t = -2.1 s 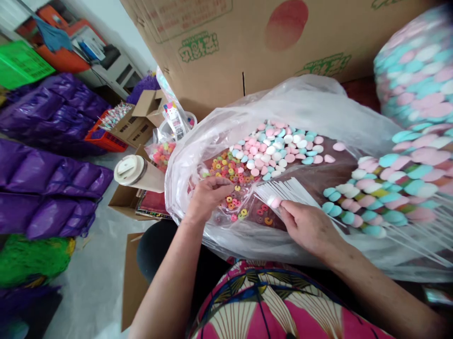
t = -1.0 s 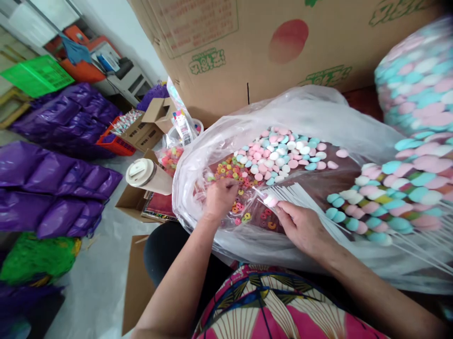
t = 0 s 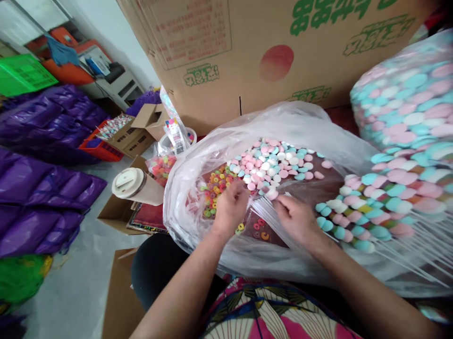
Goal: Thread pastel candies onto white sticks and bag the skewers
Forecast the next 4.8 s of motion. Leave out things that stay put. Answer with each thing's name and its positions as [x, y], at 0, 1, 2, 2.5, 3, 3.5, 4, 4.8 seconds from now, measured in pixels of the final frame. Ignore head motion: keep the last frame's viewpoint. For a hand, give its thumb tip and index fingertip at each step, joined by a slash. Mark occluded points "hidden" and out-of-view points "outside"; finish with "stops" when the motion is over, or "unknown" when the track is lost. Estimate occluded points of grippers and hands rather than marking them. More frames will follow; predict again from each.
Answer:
white stick with pink candies: [272, 195] hidden [256, 212] [251, 217] [248, 214] [234, 220] [246, 216] [272, 211]
pink macaron candy: hidden [244, 197] [233, 196] [240, 201] [236, 203] [222, 209] [240, 205] [264, 200]
left hand: [247, 193]/[250, 187] [249, 204]/[243, 194] [237, 199]/[236, 192] [234, 210]/[238, 198] [235, 213]/[238, 201] [224, 194]/[229, 199] [242, 200]/[246, 206] [227, 216]/[232, 214]

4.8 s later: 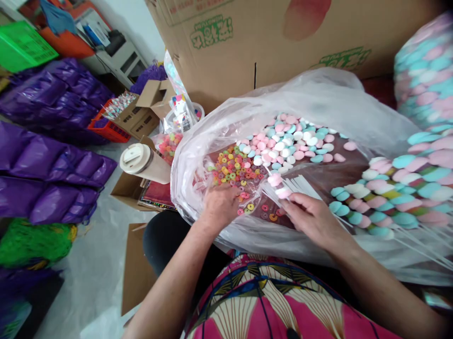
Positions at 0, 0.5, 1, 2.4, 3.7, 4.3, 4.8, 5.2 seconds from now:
white stick with pink candies: [282, 192] [280, 189] hidden [261, 215] [266, 206] [263, 199] [277, 144] [275, 155]
pink macaron candy: [275, 180] [273, 176] hidden [247, 210] [254, 199] [255, 189] [270, 137] [269, 140]
left hand: [234, 196]/[239, 194] [234, 196]/[237, 194] [250, 205]/[259, 197] [242, 208]/[244, 206] [243, 194]/[237, 194] [252, 177]/[254, 184] [264, 158]/[262, 158] [256, 163]/[250, 162]

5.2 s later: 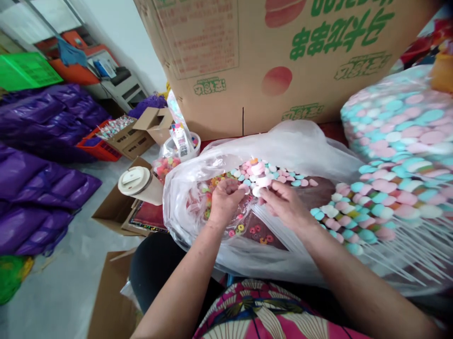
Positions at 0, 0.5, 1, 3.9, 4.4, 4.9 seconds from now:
white stick with pink candies: [263, 181] [250, 196] [254, 226] [332, 187] hidden hidden
pink macaron candy: [258, 169] [246, 185] [244, 218] [323, 178] hidden hidden
pink and white macaron candy: [244, 188] [236, 206] [228, 204] [307, 166] hidden hidden
left hand: [247, 187]/[242, 186] [242, 208]/[239, 204] [232, 207]/[228, 200] [243, 185]/[237, 180] [242, 213]/[241, 207] [263, 197]/[264, 195]
right hand: [261, 186]/[262, 193] [245, 207]/[249, 213] [262, 234]/[264, 243] [359, 209]/[348, 210] [309, 194]/[309, 188] [300, 197]/[298, 201]

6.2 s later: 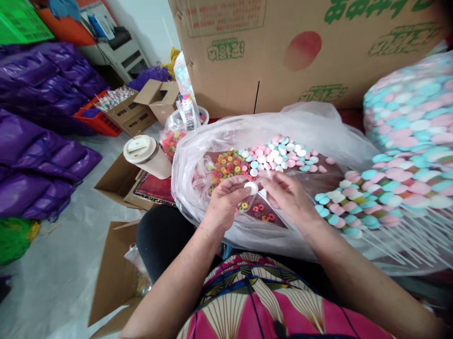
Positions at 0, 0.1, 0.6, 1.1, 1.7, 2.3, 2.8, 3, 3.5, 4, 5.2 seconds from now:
white stick for blue candies: [273, 184] [263, 185] [264, 184] [259, 184] [247, 193] [248, 190] [256, 190] [253, 195] [248, 205] [248, 201] [253, 198]
blue and white macaron candy: [251, 187] [250, 190] [242, 188] [244, 186] [232, 182] [237, 186] [261, 194] [259, 199] [252, 207] [253, 204] [256, 200]
left hand: [253, 189]/[246, 181] [253, 189]/[247, 184] [246, 191]/[242, 185] [250, 193]/[248, 186] [235, 184]/[232, 181] [237, 193]/[239, 185] [245, 199]/[244, 187] [231, 193]/[232, 193] [231, 195]/[232, 190] [228, 194]/[228, 189] [241, 185]/[237, 185]
right hand: [260, 184]/[254, 180] [253, 184]/[252, 185] [259, 187]/[256, 192] [244, 183]/[251, 187] [257, 202]/[247, 193] [255, 201]/[248, 192] [270, 203]/[268, 210] [267, 204]/[271, 214] [262, 214]/[262, 220] [260, 212]/[260, 218] [263, 208]/[262, 213]

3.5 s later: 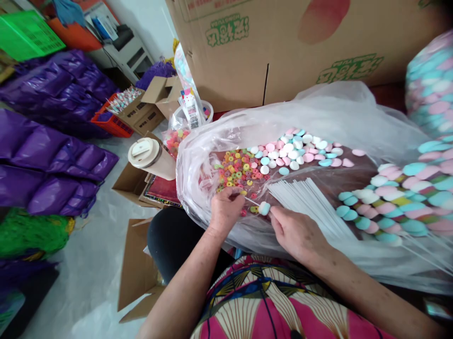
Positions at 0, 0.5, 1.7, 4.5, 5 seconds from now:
white stick for blue candies: [259, 205] [259, 201] [265, 198] hidden [280, 195]
blue and white macaron candy: [264, 208] [265, 204] [267, 200] hidden [282, 196]
blue and white macaron candy: hidden hidden hidden [265, 180] [250, 177]
left hand: [240, 195]/[241, 190] [236, 194]/[237, 189] [250, 185]/[246, 184] [275, 189]/[271, 177] [256, 177]/[250, 174]

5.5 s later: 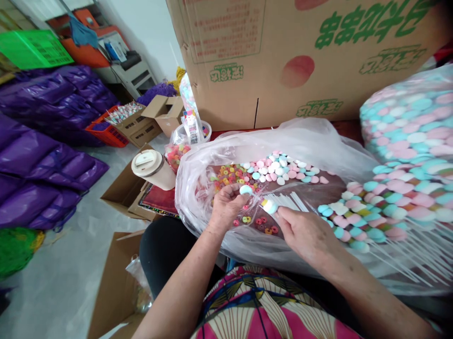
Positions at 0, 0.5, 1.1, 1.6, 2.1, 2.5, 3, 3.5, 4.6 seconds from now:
white stick for blue candies: [269, 206] [270, 209] [263, 208] [259, 206] [254, 213] [265, 215] [257, 217] [255, 218] [264, 222]
blue and white macaron candy: [270, 207] [271, 210] [263, 208] [261, 207] [260, 218] [270, 219] [262, 221] [259, 222] [269, 225]
blue and white macaron candy: [246, 190] [247, 193] [249, 197] [251, 198] [256, 205] [260, 210] [252, 213] [249, 213] [257, 217]
left hand: [252, 193]/[246, 189] [250, 198]/[250, 192] [249, 204]/[252, 194] [241, 190]/[241, 185] [250, 196]/[255, 202] [234, 200]/[235, 201] [238, 206]/[234, 204] [240, 206]/[237, 205] [248, 209]/[246, 205]
right hand: [278, 218]/[281, 227] [286, 221]/[284, 226] [274, 221]/[271, 224] [265, 214]/[268, 228] [267, 222]/[267, 231] [276, 225]/[281, 235] [270, 229]/[268, 235] [268, 230]/[264, 233] [279, 233]/[277, 241]

